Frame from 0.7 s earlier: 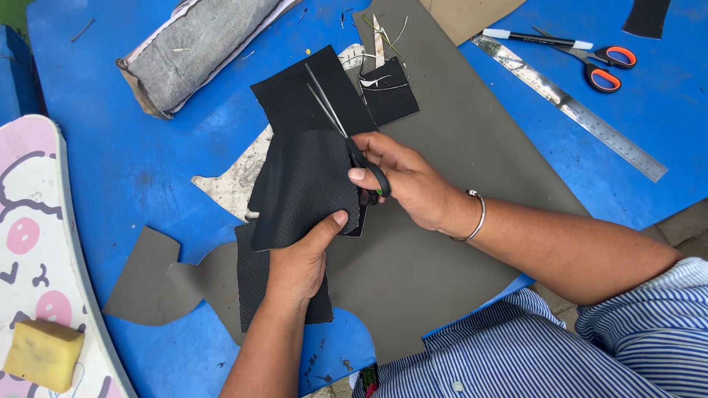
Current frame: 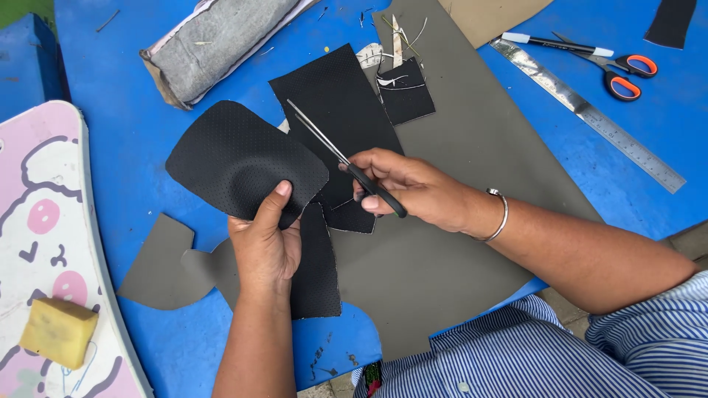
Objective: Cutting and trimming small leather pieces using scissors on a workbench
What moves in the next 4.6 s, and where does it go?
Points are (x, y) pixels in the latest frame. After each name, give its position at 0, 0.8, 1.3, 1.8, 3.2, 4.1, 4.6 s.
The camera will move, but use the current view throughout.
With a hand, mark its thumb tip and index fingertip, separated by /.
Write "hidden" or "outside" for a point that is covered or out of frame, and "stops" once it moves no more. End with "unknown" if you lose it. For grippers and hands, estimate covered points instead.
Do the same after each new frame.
black perforated leather piece with rounded corners: (246, 163) (257, 167) (318, 175) (326, 154) (322, 181) (239, 169) (268, 166)
scissors with black and green handles: (351, 166) (343, 195) (368, 149) (421, 102) (363, 153) (340, 191) (345, 185)
left hand: (290, 182)/(265, 169) (298, 181)/(273, 169) (357, 208)/(337, 179) (250, 242)/(305, 166) (351, 202)/(338, 185) (284, 178)/(260, 165) (282, 176)/(187, 148)
right hand: (363, 201)/(346, 168) (358, 226)/(335, 204) (378, 168)/(358, 158) (390, 131)/(400, 98) (363, 182)/(351, 159) (355, 224)/(334, 199) (349, 215)/(338, 192)

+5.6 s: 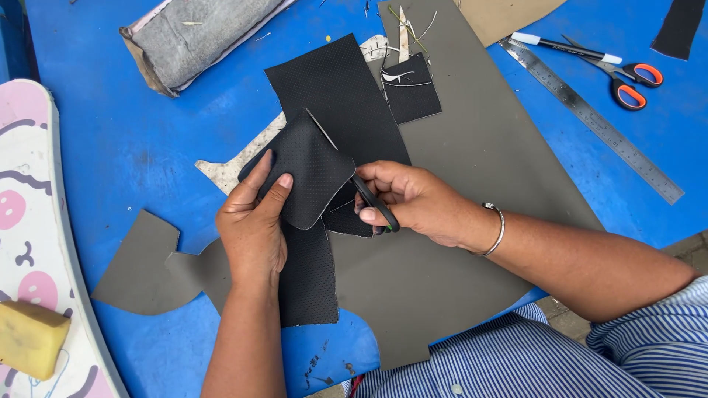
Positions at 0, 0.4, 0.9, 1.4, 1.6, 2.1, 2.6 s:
black perforated leather piece with rounded corners: (306, 168) (301, 165) (307, 173) (310, 196) (310, 196) (316, 222) (316, 222)
scissors with black and green handles: (355, 177) (368, 183) (361, 158) (373, 151) (395, 168) (400, 178) (399, 176)
left hand: (290, 179)/(262, 153) (306, 192)/(249, 137) (306, 197)/(253, 138) (282, 208)/(265, 157) (289, 208)/(274, 165) (292, 216)/(282, 174) (296, 217)/(290, 175)
right hand: (360, 216)/(346, 178) (362, 209)/(347, 170) (369, 196)/(354, 161) (387, 190)/(365, 155) (420, 200)/(387, 166) (434, 214)/(393, 173) (430, 213)/(394, 169)

